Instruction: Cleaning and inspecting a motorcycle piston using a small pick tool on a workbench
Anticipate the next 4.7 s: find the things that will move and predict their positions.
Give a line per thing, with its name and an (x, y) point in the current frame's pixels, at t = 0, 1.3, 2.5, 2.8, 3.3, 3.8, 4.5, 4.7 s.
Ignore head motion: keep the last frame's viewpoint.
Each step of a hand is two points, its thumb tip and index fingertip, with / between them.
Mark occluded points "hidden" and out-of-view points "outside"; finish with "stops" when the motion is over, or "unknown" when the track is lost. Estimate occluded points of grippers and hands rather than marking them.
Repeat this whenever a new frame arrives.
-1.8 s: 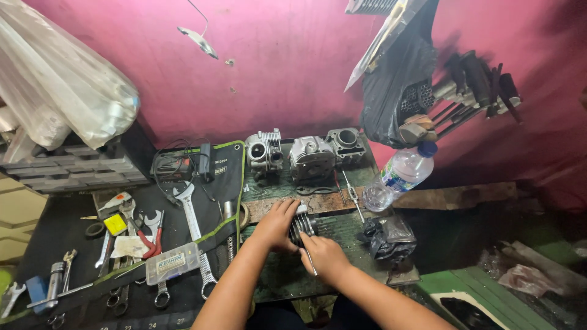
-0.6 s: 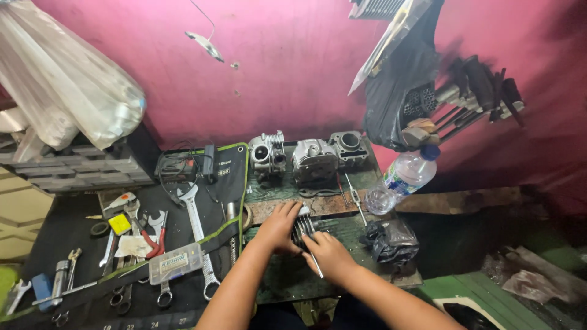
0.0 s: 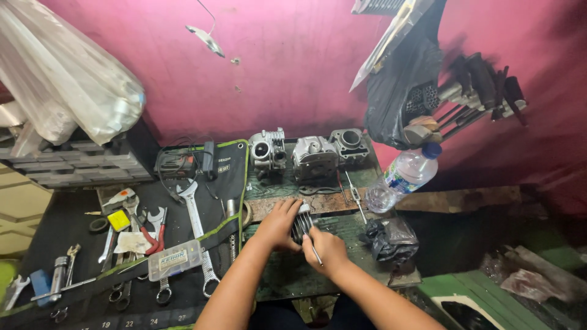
thin metal pick tool: (315, 249) (317, 253) (313, 254) (317, 255) (320, 261) (316, 246) (316, 249) (321, 251)
right hand: (305, 238)/(314, 243) (310, 251)/(319, 258) (307, 248)/(315, 250) (311, 252)/(317, 250) (314, 257)/(310, 249) (304, 237)/(302, 234) (309, 241)/(306, 239) (312, 243)/(311, 244)

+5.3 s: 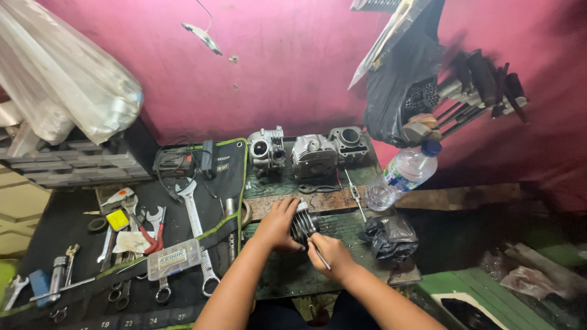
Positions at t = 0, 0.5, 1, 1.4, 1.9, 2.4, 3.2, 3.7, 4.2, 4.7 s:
thin metal pick tool: (319, 254) (322, 249) (319, 248) (320, 234) (325, 231) (329, 233) (326, 230) (335, 234) (326, 231) (321, 243)
left hand: (300, 250)/(298, 198) (300, 251)/(298, 199) (300, 250)/(298, 199) (301, 249)/(300, 199) (305, 246)/(305, 198) (305, 245)/(307, 197) (306, 245)/(308, 197) (313, 245)/(295, 200) (307, 246)/(291, 201) (305, 247)/(288, 204)
right hand: (311, 246)/(311, 246) (312, 244)/(314, 246) (309, 241)/(313, 245) (310, 229)/(314, 232) (314, 228)/(319, 231) (321, 231)/(324, 234) (319, 229)/(321, 232) (325, 233)/(323, 232) (316, 229)/(317, 229) (314, 241)/(315, 241)

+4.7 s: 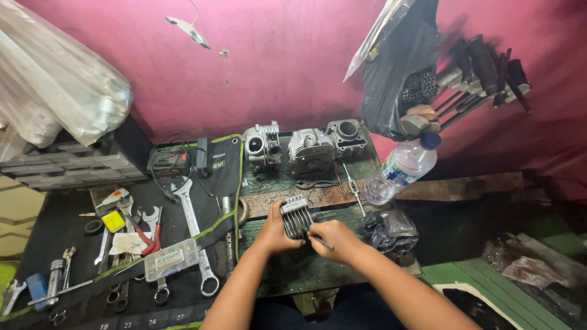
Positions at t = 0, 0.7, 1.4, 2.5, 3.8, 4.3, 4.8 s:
finned metal engine cylinder: (296, 218) (295, 221) (295, 221) (291, 213) (289, 203) (296, 202) (293, 202)
thin metal pick tool: (319, 240) (316, 228) (311, 220) (320, 229) (313, 227) (320, 222) (312, 216)
left hand: (303, 245)/(285, 201) (300, 246)/(286, 203) (300, 247)/(287, 204) (303, 233)/(281, 195) (300, 231)/(279, 189) (304, 228)/(291, 189) (302, 226)/(288, 189)
right hand: (312, 239)/(312, 239) (309, 229)/(308, 230) (308, 220)/(301, 219) (310, 231)/(310, 231) (300, 221)/(300, 224) (307, 212)/(304, 215) (303, 211)/(303, 215)

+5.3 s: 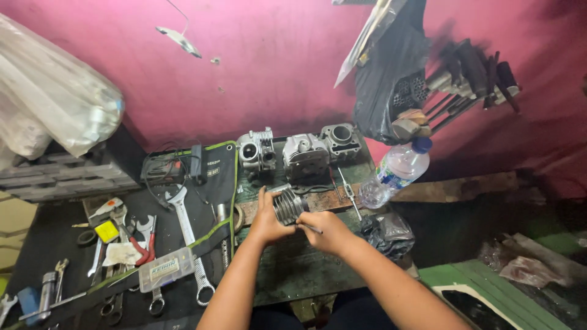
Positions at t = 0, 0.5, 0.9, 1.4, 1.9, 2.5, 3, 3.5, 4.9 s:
thin metal pick tool: (309, 228) (309, 222) (320, 218) (307, 218) (311, 218) (310, 215) (310, 213) (305, 212) (312, 216)
right hand: (300, 225)/(299, 226) (297, 221)/(298, 223) (306, 218)/(306, 219) (300, 214)/(297, 214) (303, 220)/(302, 221) (301, 218)/(300, 217) stops

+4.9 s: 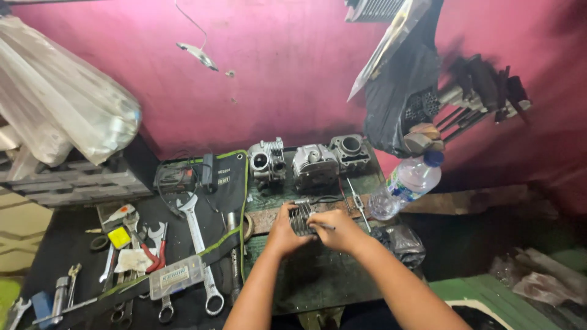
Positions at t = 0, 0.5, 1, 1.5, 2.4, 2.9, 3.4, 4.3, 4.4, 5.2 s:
finned metal engine cylinder: (302, 219) (301, 217) (302, 218) (303, 217) (302, 216) (303, 220) (306, 224) (308, 233) stops
thin metal pick tool: (322, 225) (321, 214) (318, 220) (322, 237) (325, 234) (323, 210) (327, 239) (334, 237) (335, 234) (320, 223)
left hand: (312, 238)/(297, 208) (314, 237)/(297, 207) (313, 237)/(298, 208) (313, 234)/(296, 207) (314, 232)/(294, 207) (313, 237)/(296, 208) (315, 244)/(298, 211) (318, 256)/(305, 224) (319, 255)/(304, 223) (316, 254)/(299, 225)
right hand: (313, 224)/(306, 226) (312, 221)/(309, 223) (312, 226)/(307, 228) (314, 235)/(308, 236) (314, 230)/(308, 232) (312, 215)/(310, 215) (318, 239)/(315, 241) (323, 238)/(319, 241) (322, 236)/(318, 239) (313, 229)/(312, 231)

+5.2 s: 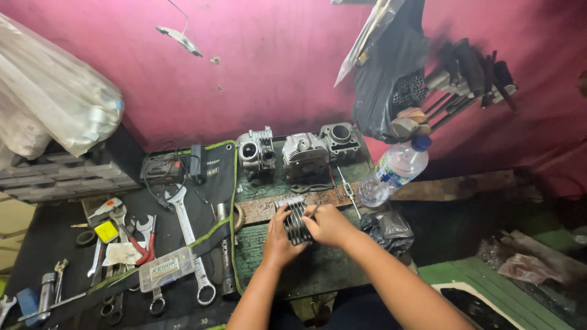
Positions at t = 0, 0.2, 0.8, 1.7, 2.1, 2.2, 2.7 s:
thin metal pick tool: (311, 213) (313, 207) (316, 219) (313, 229) (314, 226) (320, 241) (319, 244)
right hand: (304, 219)/(303, 221) (304, 211)/(303, 213) (306, 220)/(303, 221) (306, 228)/(304, 232) (307, 227)/(301, 224) (312, 240)/(303, 235) (307, 244)/(304, 235)

